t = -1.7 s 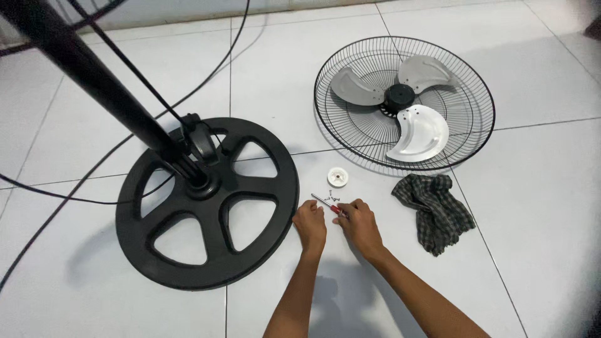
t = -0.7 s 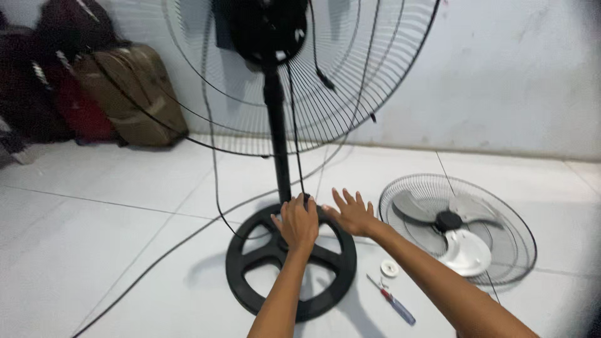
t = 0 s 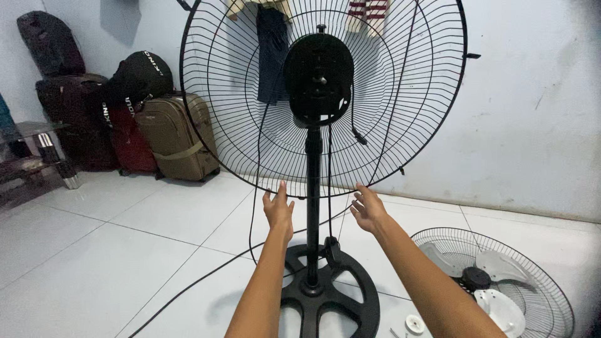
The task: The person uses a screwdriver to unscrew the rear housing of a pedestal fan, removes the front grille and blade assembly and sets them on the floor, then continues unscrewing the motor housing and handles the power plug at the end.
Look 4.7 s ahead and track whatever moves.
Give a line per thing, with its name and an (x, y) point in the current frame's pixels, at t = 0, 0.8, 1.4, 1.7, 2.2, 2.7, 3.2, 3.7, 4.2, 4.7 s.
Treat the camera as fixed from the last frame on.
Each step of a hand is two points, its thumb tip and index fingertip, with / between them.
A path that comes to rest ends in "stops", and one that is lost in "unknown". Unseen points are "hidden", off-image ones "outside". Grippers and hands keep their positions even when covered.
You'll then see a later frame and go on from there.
black wire rear fan grille with clips: (321, 84) (322, 82) (369, 83) (412, 90) (504, 126) (537, 172) (519, 219) (493, 254) (477, 274) (472, 279)
left hand: (283, 182)/(269, 189) (281, 189)/(280, 183) (306, 179)/(305, 173) (339, 188)/(338, 181) (391, 211)/(390, 203) (420, 245)/(419, 237) (418, 282)/(417, 275) (415, 307)/(415, 307) (411, 320)/(412, 325) (408, 324)/(411, 328)
right hand: (356, 180)/(361, 183) (364, 183)/(366, 167) (396, 179)/(400, 167) (436, 197)/(437, 183) (494, 240)/(500, 227) (531, 292)/(537, 279) (523, 337)/(527, 329) outside outside outside

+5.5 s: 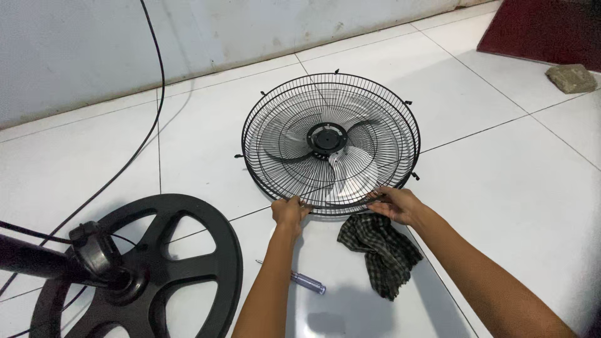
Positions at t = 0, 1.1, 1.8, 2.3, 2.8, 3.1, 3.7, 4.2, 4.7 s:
screwdriver with red and clear blue handle: (296, 277) (296, 277) (291, 269) (281, 267) (190, 177) (119, 129) (2, 67) (13, 57) (24, 63)
black pedestal fan stand with motor and cord: (39, 261) (39, 261) (39, 261) (39, 261) (39, 261) (39, 261) (67, 98) (64, 93) (61, 102)
left hand: (298, 197)/(300, 201) (278, 216)/(282, 215) (279, 259)/(285, 264) (278, 242)/(285, 244) (218, 148)/(226, 151) (164, 106)/(174, 111) (13, 73)/outside (12, 24)/outside (9, 45)/outside
right hand: (378, 188)/(374, 194) (347, 213)/(334, 221) (302, 268)/(302, 258) (298, 261)/(292, 250) (235, 171)/(227, 161) (192, 131)/(185, 122) (100, 89)/(104, 86) (76, 67)/(87, 74) (81, 73)/(94, 78)

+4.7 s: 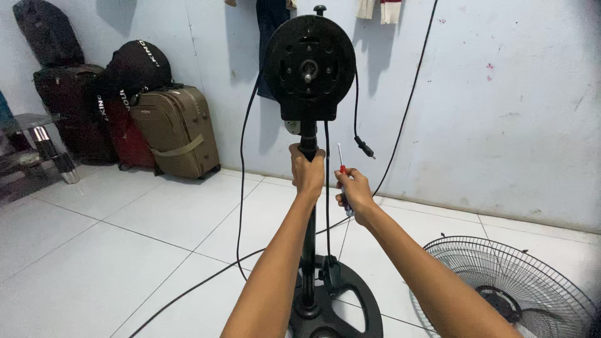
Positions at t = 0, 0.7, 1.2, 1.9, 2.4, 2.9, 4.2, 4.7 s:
screwdriver with red and clear blue handle: (345, 179) (356, 187) (356, 188) (350, 187) (329, 187) (326, 189) (373, 182) (359, 166)
black pedestal fan stand with motor and cord: (309, 176) (311, 181) (312, 180) (310, 181) (308, 188) (312, 186) (319, 189) (320, 188)
left hand: (321, 153)/(304, 148) (319, 157)/(318, 157) (314, 165)/(317, 163) (305, 159)/(324, 153) (300, 171)/(295, 140) (330, 163)/(312, 154) (331, 154)/(325, 143) (321, 133)/(324, 141)
right hand: (336, 172)/(338, 175) (344, 184)/(343, 182) (352, 184)/(343, 182) (340, 181)/(332, 180) (325, 178)/(315, 186) (318, 189)/(314, 184) (363, 180)/(377, 170) (354, 171)/(353, 155)

